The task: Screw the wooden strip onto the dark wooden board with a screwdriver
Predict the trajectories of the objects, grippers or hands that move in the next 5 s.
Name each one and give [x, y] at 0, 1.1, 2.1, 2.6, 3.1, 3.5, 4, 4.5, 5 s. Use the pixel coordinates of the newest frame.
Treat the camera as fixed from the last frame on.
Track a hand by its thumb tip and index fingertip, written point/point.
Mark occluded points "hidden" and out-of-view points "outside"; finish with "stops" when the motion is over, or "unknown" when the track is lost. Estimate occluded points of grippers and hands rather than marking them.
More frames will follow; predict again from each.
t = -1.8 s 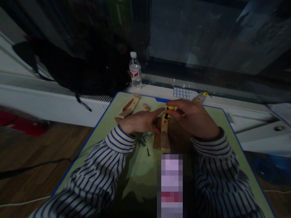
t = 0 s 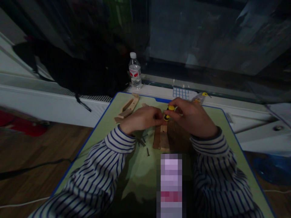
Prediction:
left hand: [166, 123]/[161, 122] [169, 116]/[169, 115] [169, 116]/[169, 116] [170, 118]/[169, 115] [169, 118]/[170, 116] [170, 119]/[171, 117] [170, 117]/[169, 116] [169, 118]/[171, 117] [169, 117]/[169, 116]
right hand: [167, 113]/[170, 109] [170, 110]/[166, 105] [171, 112]/[165, 105] [168, 111]/[168, 105] [169, 111]/[165, 106] [168, 110]/[168, 107] [170, 112]/[164, 106] [167, 111]/[168, 107] [169, 113]/[164, 106]

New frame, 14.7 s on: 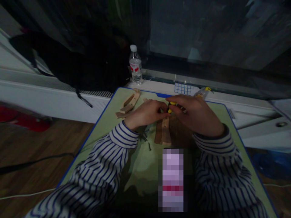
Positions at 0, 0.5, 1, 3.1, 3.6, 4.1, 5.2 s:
yellow and black screwdriver: [171, 108] [171, 108] [171, 108] hidden [169, 101] [169, 102] [169, 106]
left hand: [169, 115]/[169, 113] [166, 116]/[168, 114] [163, 124]/[164, 121] unknown

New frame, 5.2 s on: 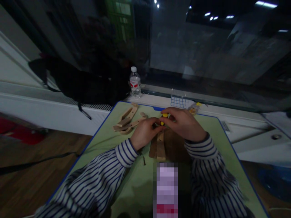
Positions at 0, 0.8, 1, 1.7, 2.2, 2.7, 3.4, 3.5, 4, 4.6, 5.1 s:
left hand: [164, 127]/[161, 126] [166, 129]/[164, 125] [165, 128]/[164, 126] [165, 129]/[165, 129] [158, 126]/[160, 120] [162, 122]/[164, 123] stops
right hand: [161, 119]/[161, 114] [162, 120]/[162, 116] [163, 121]/[161, 114] [167, 122]/[161, 116] [164, 121]/[161, 115] [166, 120]/[161, 115] [161, 122]/[163, 120] [161, 122]/[163, 120] [160, 123]/[155, 117] [159, 124]/[158, 121] [161, 124]/[157, 119]

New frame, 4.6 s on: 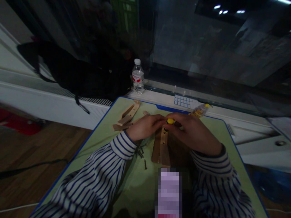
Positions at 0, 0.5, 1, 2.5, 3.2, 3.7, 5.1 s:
left hand: [166, 123]/[167, 122] [165, 122]/[168, 122] [165, 123]/[168, 121] [167, 132]/[166, 132] [167, 131]/[166, 131] [167, 132]/[167, 131] [164, 141]/[160, 139]
right hand: [166, 127]/[164, 123] [167, 126]/[163, 120] [167, 127]/[163, 120] [171, 126]/[166, 120] [173, 127]/[164, 122] [171, 126]/[170, 121] [171, 125]/[167, 120]

